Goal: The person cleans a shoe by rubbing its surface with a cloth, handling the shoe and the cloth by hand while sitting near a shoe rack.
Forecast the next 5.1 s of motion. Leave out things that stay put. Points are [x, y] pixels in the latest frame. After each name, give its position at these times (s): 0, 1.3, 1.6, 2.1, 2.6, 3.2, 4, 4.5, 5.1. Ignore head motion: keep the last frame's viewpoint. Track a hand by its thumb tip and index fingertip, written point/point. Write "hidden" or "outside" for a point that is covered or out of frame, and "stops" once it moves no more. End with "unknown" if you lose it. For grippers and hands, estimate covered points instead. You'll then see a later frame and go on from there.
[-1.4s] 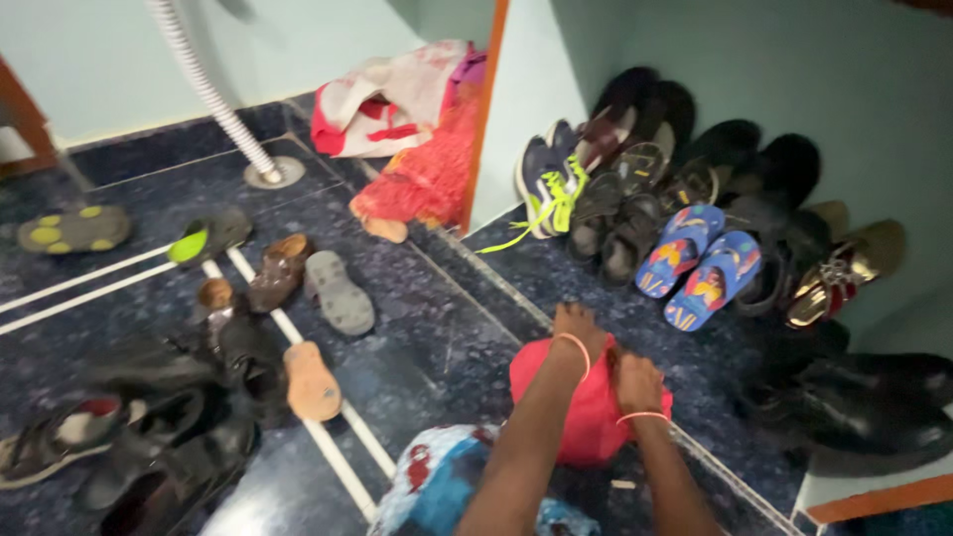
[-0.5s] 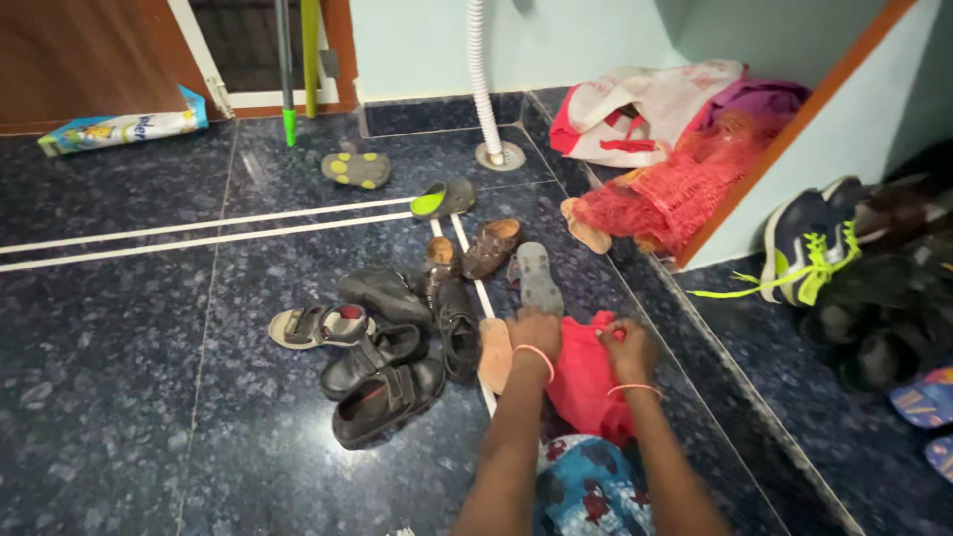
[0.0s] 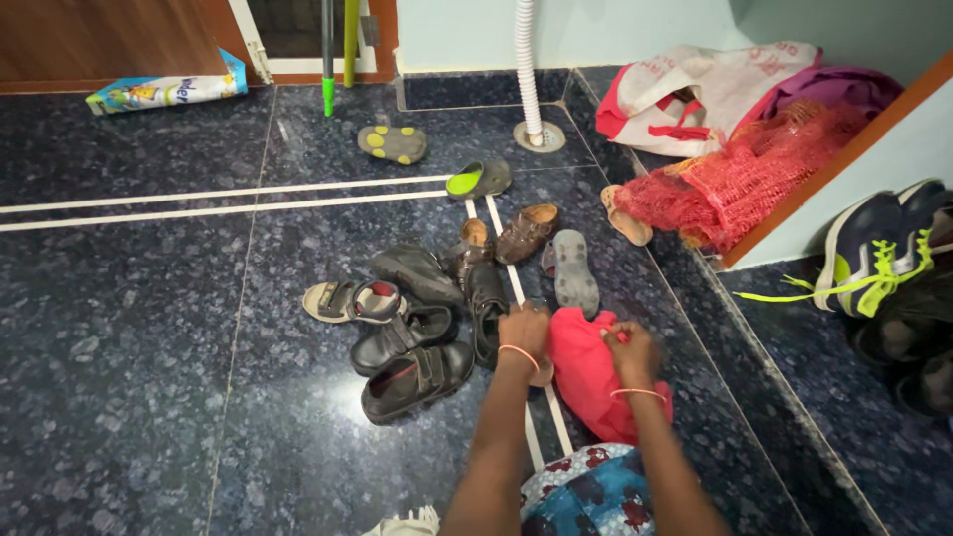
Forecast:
red cloth: [599, 380] [581, 379] [577, 374] [508, 342] [499, 347] [503, 357] [533, 377] [548, 374] [513, 360]
grey strapped sandal with beige sole: [354, 302] [364, 296] [366, 299] [369, 308] [372, 320] [442, 260] [562, 285] [591, 302] [595, 314]
left hand: [540, 329]/[539, 319] [377, 296]/[359, 297] [377, 294]/[349, 292] [397, 307]/[377, 296] [392, 291]/[400, 303] [449, 251]/[454, 257] [568, 303]/[575, 297] [583, 322]/[593, 309] [479, 265]/[478, 260]
right hand: [602, 332]/[615, 333] [555, 331]/[563, 328] [536, 322]/[541, 316] [441, 322]/[405, 295] [415, 341]/[401, 317] [460, 325]/[448, 300] [576, 330]/[566, 314] [593, 325]/[596, 313] [491, 296]/[488, 262]

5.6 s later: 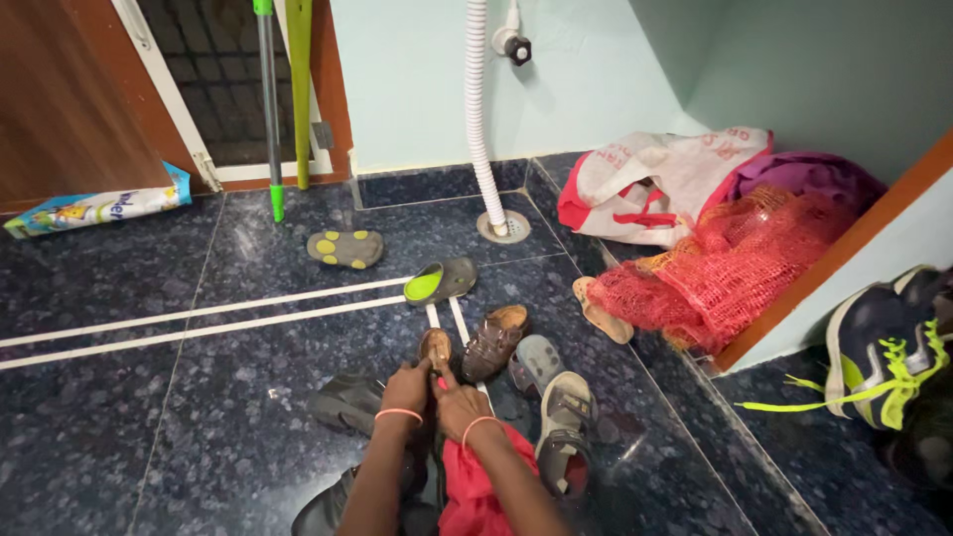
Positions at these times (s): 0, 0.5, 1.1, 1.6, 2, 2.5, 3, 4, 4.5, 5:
red cloth: [476, 484] [494, 502] [550, 525] [606, 508] [779, 524] outside outside outside outside outside
small brown leather shoe: [433, 359] [452, 369] [571, 406] [660, 366] [813, 408] [871, 491] outside outside outside outside
left hand: [424, 377]/[430, 362] [431, 397]/[444, 381] [540, 430]/[553, 404] [629, 391]/[621, 356] [762, 404]/[736, 329] [830, 463]/[814, 404] [897, 525]/[875, 458] outside outside outside
right hand: [448, 406]/[434, 378] [462, 412]/[458, 408] [557, 424]/[551, 411] [646, 391]/[638, 381] [877, 416]/[840, 391] outside outside outside outside outside

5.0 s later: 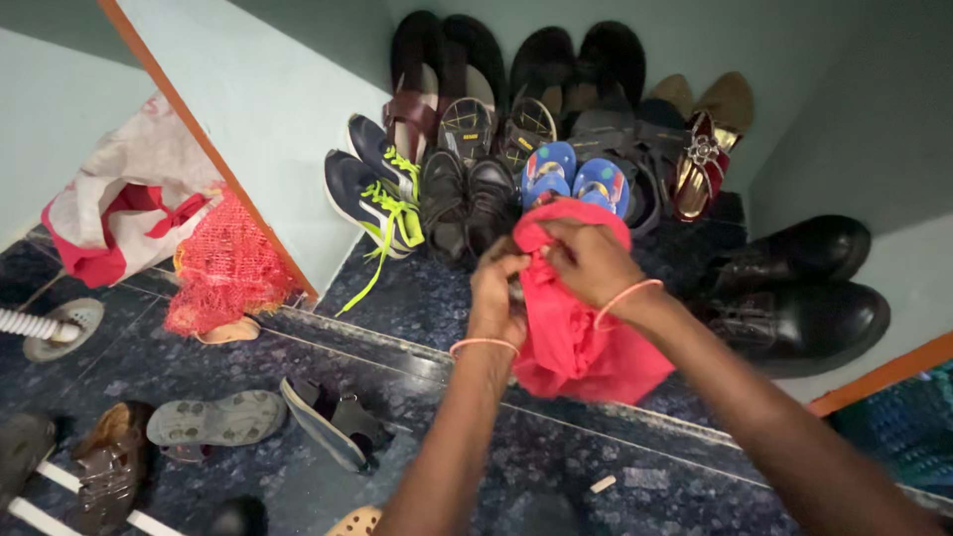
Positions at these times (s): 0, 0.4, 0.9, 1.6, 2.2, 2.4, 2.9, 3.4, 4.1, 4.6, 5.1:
red cloth: [581, 325] [540, 298] [490, 289] [502, 275] [571, 257] [573, 270] [551, 277] [543, 283] [543, 305] [558, 359] [620, 435]
small brown leather shoe: [521, 271] [497, 257] [448, 244] [482, 223] [556, 191] [556, 204] [554, 204] [545, 207] [539, 221] [569, 221] [622, 242]
left hand: [526, 260]/[528, 237] [491, 272]/[478, 231] [438, 287]/[435, 229] [451, 244]/[459, 221] [515, 220]/[522, 197] [520, 219]/[528, 200] [497, 226]/[508, 210] [503, 230]/[507, 211] [492, 246]/[500, 230] [531, 243]/[526, 223] [574, 249]/[572, 228]
right hand: [550, 253]/[540, 232] [517, 281]/[497, 247] [461, 286]/[441, 249] [497, 275]/[474, 237] [583, 288]/[544, 240] [594, 286]/[556, 246] [551, 299]/[522, 258] [543, 291]/[517, 250] [537, 319]/[509, 272] [577, 343]/[536, 294] [632, 332]/[593, 292]

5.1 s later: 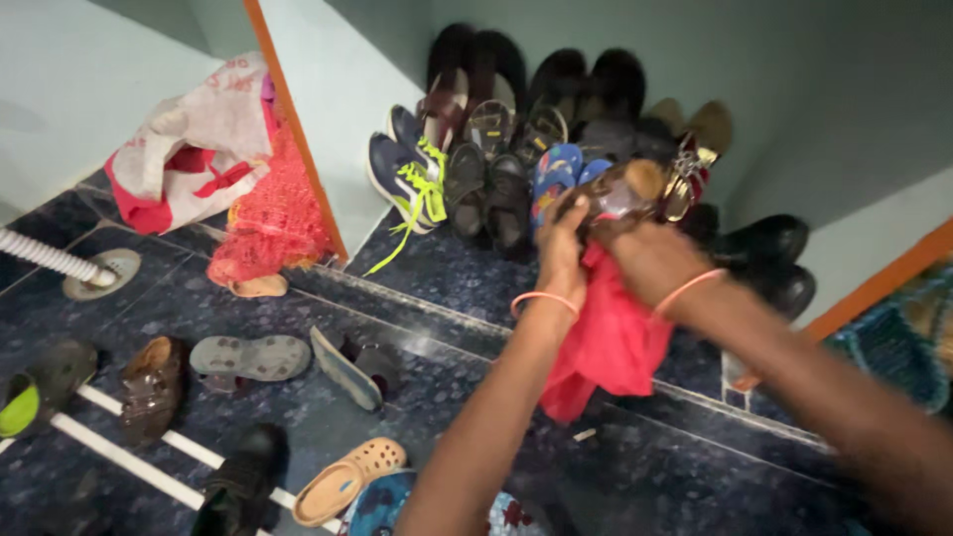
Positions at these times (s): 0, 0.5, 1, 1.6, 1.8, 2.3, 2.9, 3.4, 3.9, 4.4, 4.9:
red cloth: [608, 335] [547, 361] [523, 358] [537, 351] [533, 351] [512, 348] [509, 346] [497, 368] [505, 355] [541, 366] [519, 375]
small brown leather shoe: [618, 201] hidden hidden [516, 278] [523, 278] [517, 265] [515, 277] [514, 286] [463, 283] [444, 295] [480, 308]
left hand: [581, 203]/[580, 190] [530, 269]/[528, 274] [529, 260]/[528, 267] [513, 236]/[506, 240] [526, 245]/[515, 243] [515, 274]/[522, 237] [515, 272]/[520, 261] [504, 282]/[500, 236] [451, 281]/[442, 270] [415, 281]/[422, 285] [461, 311]/[483, 304]
right hand: [622, 256]/[595, 227] [572, 277]/[572, 262] [553, 298]/[547, 292] [606, 289]/[611, 294] [596, 279]/[598, 278] [555, 259]/[557, 259] [546, 281]/[541, 269] [549, 335]/[543, 327] [581, 313]/[585, 312] [610, 281]/[611, 287] [510, 304]/[525, 274]

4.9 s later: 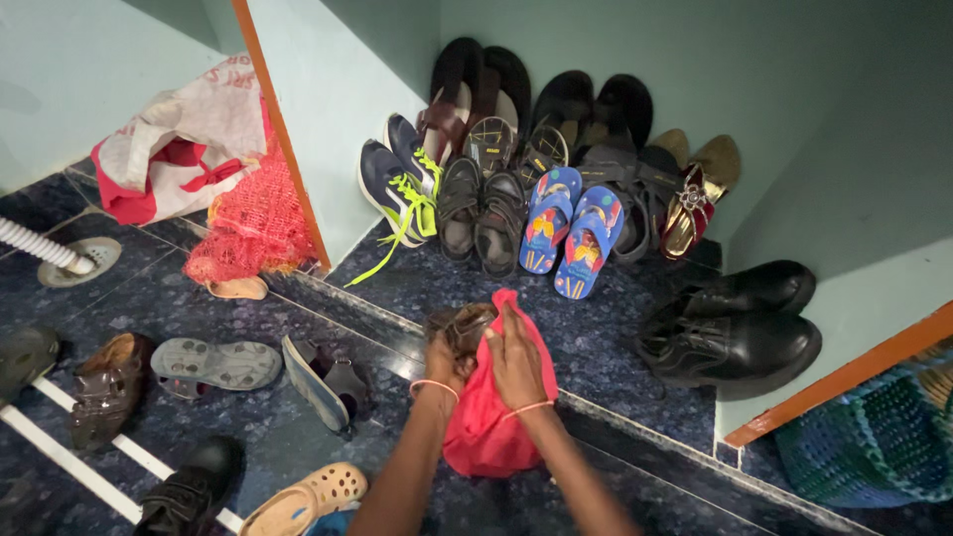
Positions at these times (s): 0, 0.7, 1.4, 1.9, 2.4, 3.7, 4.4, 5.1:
red cloth: [494, 409] [487, 411] [484, 407] [479, 408] [480, 403] [470, 417] [487, 420] [488, 420]
small brown leather shoe: [462, 329] [463, 333] [459, 304] [479, 310] [474, 323] [478, 310] hidden hidden
left hand: [441, 330]/[465, 325] [447, 332]/[466, 319] [431, 310]/[463, 297] [453, 305]/[484, 301] [456, 305]/[457, 288] [469, 311]/[476, 302] [473, 316]/[473, 304] [469, 322]/[473, 309]
right hand: [490, 332]/[508, 301] [497, 328]/[504, 312] [501, 337]/[502, 323] [519, 313]/[513, 299] [545, 324]/[535, 328] [484, 366]/[478, 334] [480, 324]/[480, 294] [476, 326]/[473, 298]

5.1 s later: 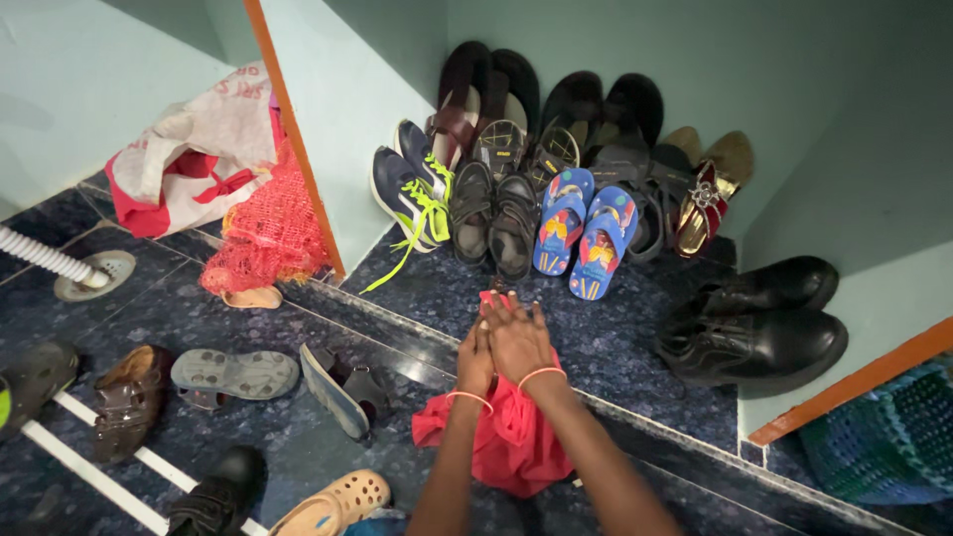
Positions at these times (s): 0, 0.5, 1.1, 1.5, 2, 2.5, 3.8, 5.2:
red cloth: [506, 424] [513, 418] [510, 422] [507, 419] [524, 410] [500, 438] [487, 437] [489, 430]
small brown leather shoe: hidden [494, 349] [492, 335] [491, 327] [492, 326] [490, 317] [498, 322] [487, 324]
left hand: [484, 326]/[488, 313] [485, 329]/[487, 311] [479, 323]/[484, 310] [473, 320]/[486, 323] [467, 316]/[481, 314] [470, 316]/[485, 316] [475, 315]/[487, 314] [465, 315]/[480, 317]
right hand: [492, 330]/[487, 301] [493, 302]/[500, 277] [491, 324]/[499, 292] [541, 324]/[539, 316] [590, 328]/[596, 327] [499, 348]/[508, 357] [495, 364]/[505, 371] [491, 385]/[484, 342]

